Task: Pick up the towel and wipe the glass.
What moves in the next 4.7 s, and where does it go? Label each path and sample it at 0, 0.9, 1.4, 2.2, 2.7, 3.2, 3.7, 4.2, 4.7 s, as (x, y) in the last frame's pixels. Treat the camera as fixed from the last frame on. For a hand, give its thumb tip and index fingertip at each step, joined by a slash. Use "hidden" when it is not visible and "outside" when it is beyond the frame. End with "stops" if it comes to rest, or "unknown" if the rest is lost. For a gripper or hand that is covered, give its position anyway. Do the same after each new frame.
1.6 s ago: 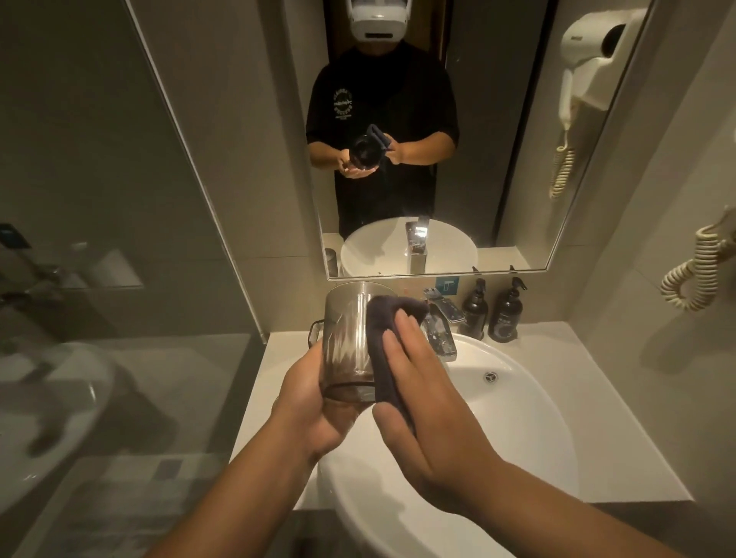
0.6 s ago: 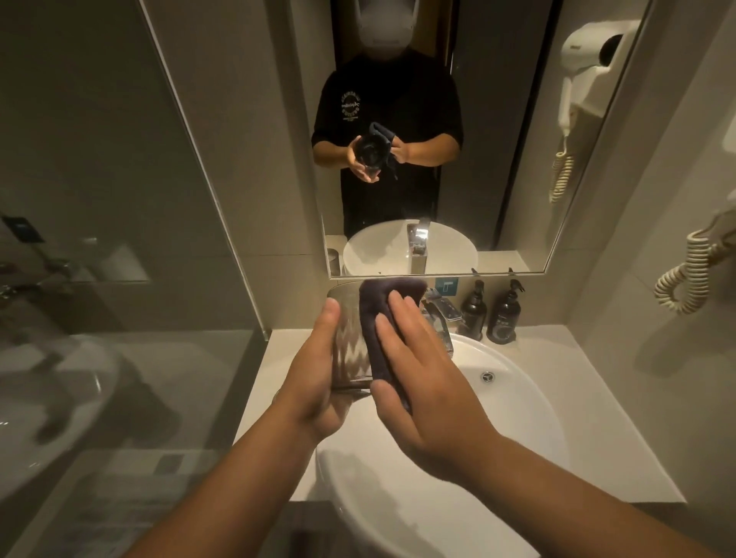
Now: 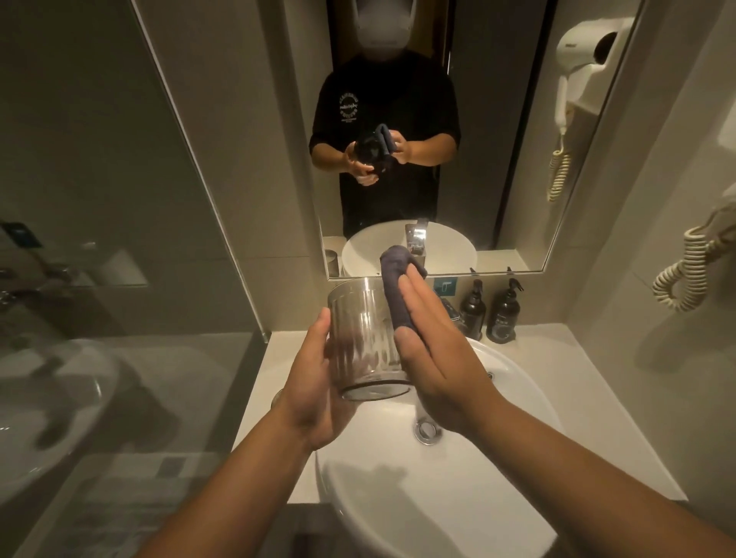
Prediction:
smoky glass mug with handle: (367, 338) (357, 328) (347, 333) (334, 330) (337, 329) (332, 321) (336, 324) (324, 319) (340, 309)
dark gray towel: (397, 288) (386, 307) (373, 277) (396, 359) (373, 321) (357, 367) (427, 333) (362, 315) (353, 427)
left hand: (327, 310)/(381, 316) (325, 298)/(374, 303) (325, 298)/(375, 305) (294, 296)/(344, 306) (318, 294)/(361, 315) (302, 292)/(344, 315) (302, 295)/(348, 310) (301, 291)/(344, 308) (307, 281)/(342, 294)
right hand: (398, 324)/(396, 267) (384, 360)/(382, 296) (369, 320)/(371, 264) (401, 388)/(380, 345) (385, 369)/(370, 318) (378, 407)/(348, 386) (433, 338)/(412, 298) (388, 362)/(361, 324) (365, 441)/(356, 430)

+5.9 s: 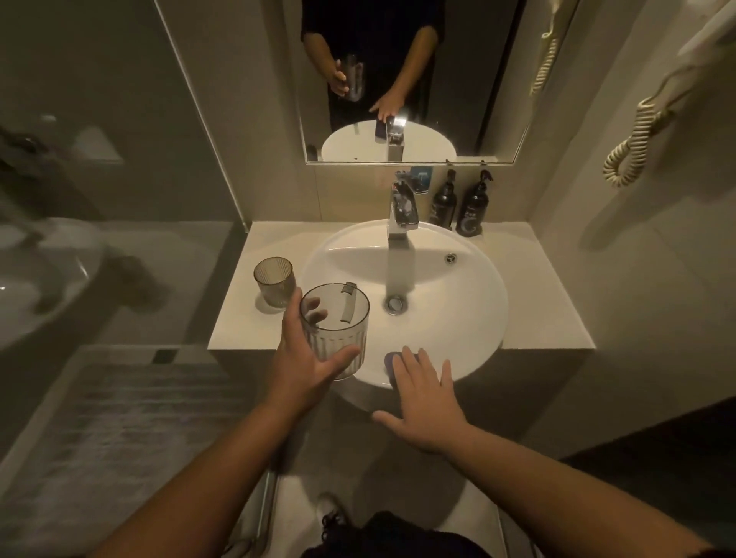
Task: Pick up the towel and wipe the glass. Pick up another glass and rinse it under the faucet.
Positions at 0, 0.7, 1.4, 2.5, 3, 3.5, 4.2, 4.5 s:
smoky glass mug with handle: (336, 328) (367, 354) (293, 192) (273, 220) stops
finely ribbed brown glass: (275, 282) (275, 282) (275, 282) (275, 282) (275, 282) (275, 282) (271, 265) (278, 227)
dark gray towel: (392, 368) (415, 379) stops
left hand: (360, 349)/(304, 286) (398, 392)/(330, 293) (296, 217)/(261, 164) (278, 230)/(255, 213) (269, 222)/(236, 206) (252, 260)/(239, 253) (278, 278)/(259, 250) (287, 243)/(263, 209)
right hand: (373, 407)/(394, 351) (389, 381)/(374, 276) (298, 216)/(298, 154) (283, 229)/(283, 201) (298, 213)/(300, 195) (301, 247)/(301, 238) (278, 269)/(275, 253) (287, 234)/(283, 207)

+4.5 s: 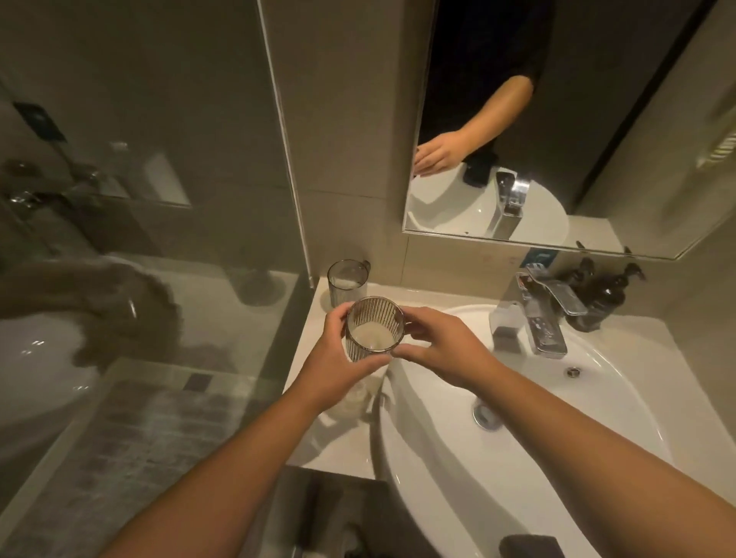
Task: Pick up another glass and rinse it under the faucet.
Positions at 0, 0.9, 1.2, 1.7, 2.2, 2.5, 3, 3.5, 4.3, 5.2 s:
finely ribbed brown glass: (374, 329) (485, 508) (479, 524) (501, 497) (503, 458) (500, 440) (529, 419) (571, 430) (553, 421) (595, 420)
dark gray towel: (530, 547) (509, 542) (510, 542) (594, 454) (514, 472) (534, 450) (587, 484) (589, 477) (573, 493) (648, 440)
left hand: (388, 360)/(358, 305) outside/(465, 461) outside/(466, 484) outside/(494, 462) (535, 533)/(534, 427) (536, 511)/(535, 401) (497, 366)/(536, 403) (552, 370)/(578, 403) (533, 342)/(572, 386) (581, 373)/(593, 357)
right hand: (391, 352)/(386, 310) outside outside (674, 534)/(690, 529) (543, 549)/(522, 520) (528, 512)/(505, 477) (628, 528)/(641, 537) (619, 532)/(597, 506) outside (675, 552)/(654, 518)

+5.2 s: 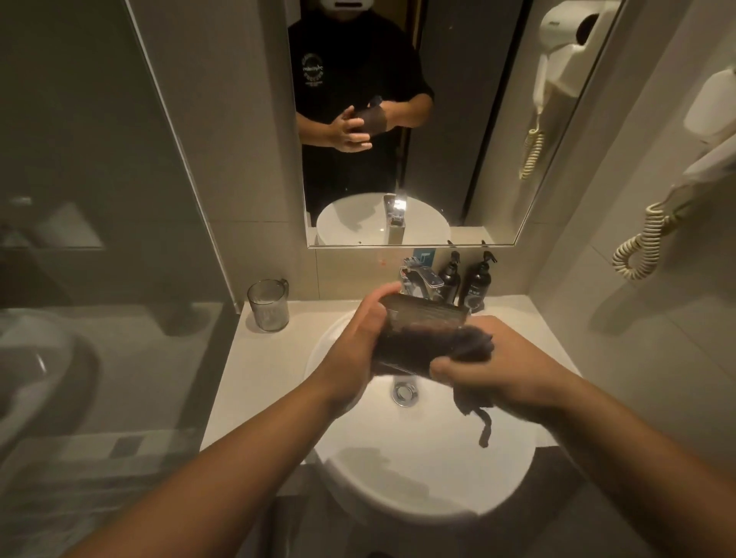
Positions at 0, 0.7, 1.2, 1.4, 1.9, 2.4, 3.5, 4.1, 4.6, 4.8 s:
finely ribbed brown glass: (416, 334) (413, 344) (422, 324) (418, 347) (425, 343) (423, 341) (370, 316) (416, 328) (406, 305) (408, 302)
dark gray towel: (463, 349) (443, 372) (456, 372) (448, 406) (460, 387) (462, 404) (528, 319) (460, 317) (437, 323) (440, 333)
left hand: (385, 293)/(408, 292) (384, 295)/(411, 296) (381, 269)/(424, 291) (391, 282)/(427, 312) (393, 297)/(416, 293) (398, 273)/(437, 301) (333, 289)/(370, 301) (400, 296)/(435, 308) (386, 278)/(432, 293) (384, 274)/(437, 292)
right hand: (433, 377)/(424, 364) (406, 387)/(403, 376) (451, 370)/(453, 373) (458, 412)/(455, 418) (417, 396)/(418, 386) (463, 397)/(468, 403) (540, 307)/(505, 282) (431, 359)/(434, 320) (430, 367)/(427, 305) (424, 372)/(434, 305)

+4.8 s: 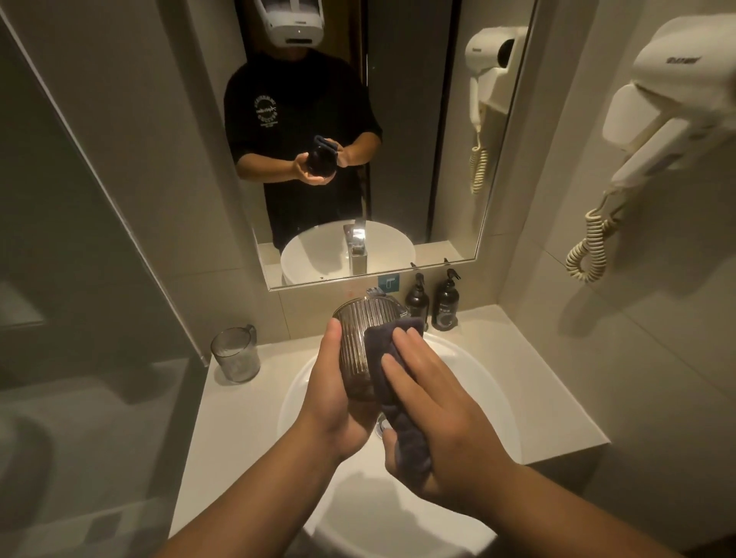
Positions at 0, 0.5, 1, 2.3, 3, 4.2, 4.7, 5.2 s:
finely ribbed brown glass: (362, 345) (372, 349) (383, 332) (386, 336) (378, 347) (381, 339) (382, 339) (370, 342)
dark gray towel: (393, 380) (408, 342) (432, 340) (426, 327) (405, 322) (422, 328) (430, 331) (414, 368)
left hand: (334, 321)/(391, 330) (354, 312)/(399, 320) (350, 293)/(402, 306) (360, 292)/(399, 304) (352, 293)/(400, 305) (342, 281)/(387, 304) (346, 287)/(408, 309) (339, 296)/(380, 313)
right hand: (382, 424)/(382, 352) (388, 368)/(396, 298) (405, 364)/(417, 295) (401, 356)/(414, 291) (390, 366)/(394, 305) (401, 358)/(413, 293) (414, 351)/(421, 289) (401, 390)/(403, 339)

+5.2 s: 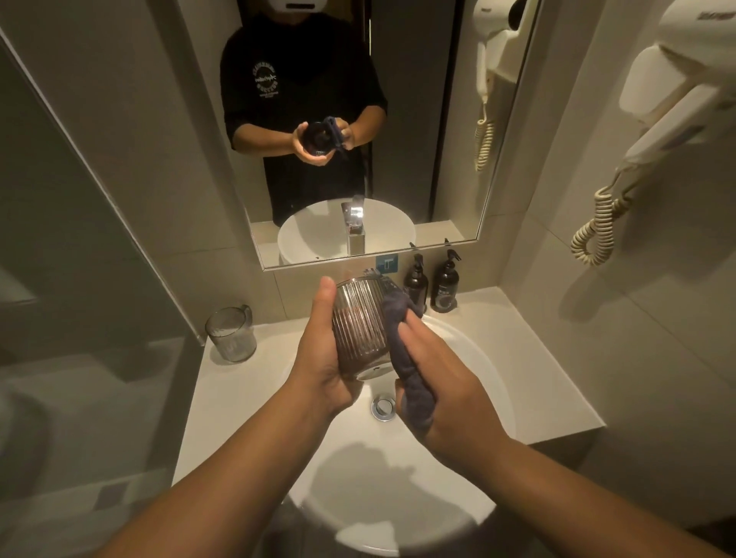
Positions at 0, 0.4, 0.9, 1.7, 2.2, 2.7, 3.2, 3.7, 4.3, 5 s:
finely ribbed brown glass: (363, 326) (332, 342) (332, 331) (334, 344) (326, 345) (330, 358) (328, 407) (371, 503) (327, 423) (286, 308)
dark gray towel: (406, 354) (397, 388) (334, 362) (422, 390) (340, 340) (352, 430) (416, 502) (438, 549) (438, 549) hidden
left hand: (331, 278)/(374, 295) (297, 300)/(332, 320) (320, 310)/(358, 340) (305, 310)/(343, 324) (314, 319)/(352, 336) (299, 330)/(338, 337) (335, 390)/(309, 356) (408, 540)/(354, 457) (341, 457)/(289, 385) (296, 324)/(281, 302)
right hand: (393, 376)/(396, 323) (393, 396)/(394, 363) (346, 419)/(327, 383) (430, 391)/(416, 373) (376, 397)/(343, 349) (347, 474)/(341, 427) (428, 546)/(408, 496) outside/(410, 441) (339, 459)/(334, 393) (294, 323)/(290, 299)

